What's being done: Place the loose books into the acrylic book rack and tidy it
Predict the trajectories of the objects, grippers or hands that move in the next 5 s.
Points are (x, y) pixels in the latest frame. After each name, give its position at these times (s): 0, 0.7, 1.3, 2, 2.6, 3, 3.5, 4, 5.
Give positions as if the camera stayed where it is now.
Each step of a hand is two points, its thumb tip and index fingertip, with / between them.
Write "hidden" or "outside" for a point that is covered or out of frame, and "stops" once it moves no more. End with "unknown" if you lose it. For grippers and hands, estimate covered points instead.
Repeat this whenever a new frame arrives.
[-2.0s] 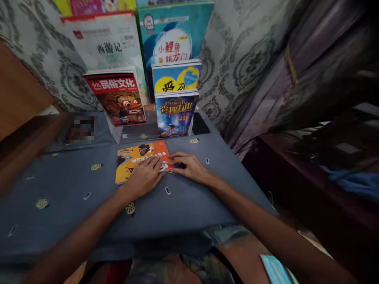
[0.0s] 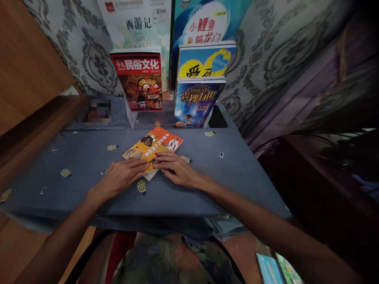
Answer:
orange and yellow paperback book: (153, 151) (154, 152) (155, 152) (167, 157) (166, 166) stops
left hand: (146, 173)/(150, 166) (143, 162)/(144, 156) (154, 137)/(148, 143) (157, 171)/(160, 172) (156, 177)/(162, 172) (148, 151)/(156, 147) (143, 154)/(155, 144) (143, 155)/(154, 145) (141, 140)/(148, 133)
right hand: (161, 169)/(150, 168) (159, 182)/(147, 178) (157, 186)/(148, 182) unknown

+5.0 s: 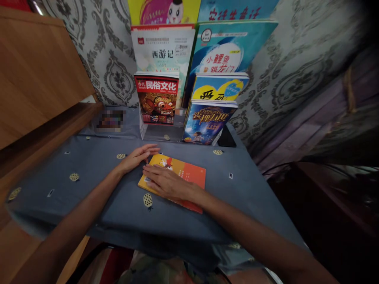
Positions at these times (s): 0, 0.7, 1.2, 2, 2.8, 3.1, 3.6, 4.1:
left hand: (152, 152)/(158, 146) (152, 152)/(155, 146) (154, 157)/(157, 148) (155, 160)/(159, 155) (201, 209)/(205, 195) (206, 188)/(207, 178) (198, 186)/(206, 178) (173, 192)/(180, 175)
right hand: (145, 184)/(140, 174) (145, 185)/(148, 158) (148, 183)/(152, 157) (192, 182)/(186, 162) (215, 157)/(197, 151) (215, 158)/(197, 152) (203, 169)/(192, 157) (192, 182)/(185, 166)

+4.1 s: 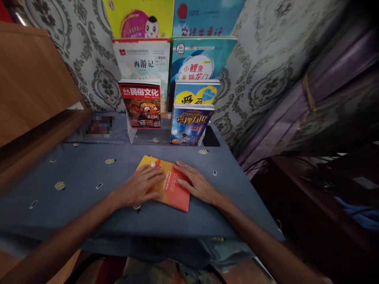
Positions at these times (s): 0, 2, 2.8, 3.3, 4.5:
orange and yellow paperback book: (162, 182) (155, 163) (156, 168) (157, 168) (145, 168)
right hand: (178, 181)/(172, 166) (166, 154)/(164, 159) (165, 154)/(169, 163) (165, 157)/(169, 162) (178, 146)/(178, 150)

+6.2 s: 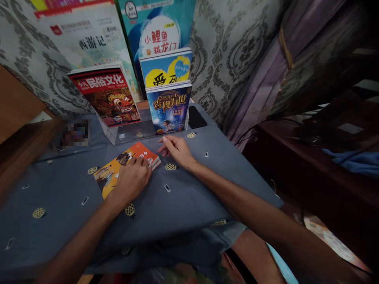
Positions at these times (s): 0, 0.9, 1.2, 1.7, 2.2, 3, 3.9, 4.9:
orange and yellow paperback book: (126, 170) (126, 169) (122, 175) (125, 173) (125, 174) (124, 175) (125, 179) (127, 178)
left hand: (150, 166)/(146, 166) (151, 169)/(147, 166) (143, 179)/(143, 167) (139, 203)/(143, 174) (141, 197)/(142, 183) (142, 198)/(143, 184) (136, 156)/(140, 149) (132, 156)/(138, 145)
right hand: (161, 136)/(156, 144) (154, 154)/(153, 160) (151, 157)/(145, 157) (139, 156)/(134, 150) (139, 166)/(135, 155) (144, 197)/(139, 168) (144, 196)/(139, 169) (135, 158)/(130, 149)

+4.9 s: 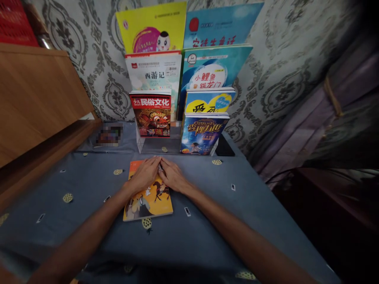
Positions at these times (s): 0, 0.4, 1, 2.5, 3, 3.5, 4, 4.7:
left hand: (156, 167)/(163, 158) (156, 168)/(159, 159) (147, 165)/(148, 160) (161, 169)/(165, 161) (161, 170)/(166, 163) (162, 174)/(167, 167) (162, 177)/(167, 168) (161, 178)/(167, 169)
right hand: (159, 170)/(155, 161) (159, 171)/(157, 160) (159, 171)/(155, 160) (163, 183)/(160, 170) (163, 188)/(160, 176) (164, 189)/(160, 175) (163, 205)/(159, 186) (165, 210)/(159, 193)

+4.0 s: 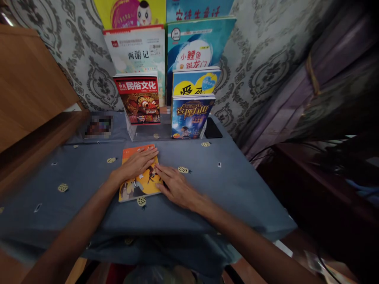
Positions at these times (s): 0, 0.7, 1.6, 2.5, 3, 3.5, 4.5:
left hand: (154, 160)/(159, 153) (154, 161)/(159, 154) (156, 177)/(164, 167) (158, 197)/(169, 183) (158, 199)/(169, 184) (158, 201)/(167, 192) unknown
right hand: (156, 185)/(152, 169) (159, 189)/(152, 175) (160, 187)/(158, 181) (170, 193)/(166, 193) (170, 191)/(166, 190) (151, 186)/(147, 173) (143, 157)/(145, 147)

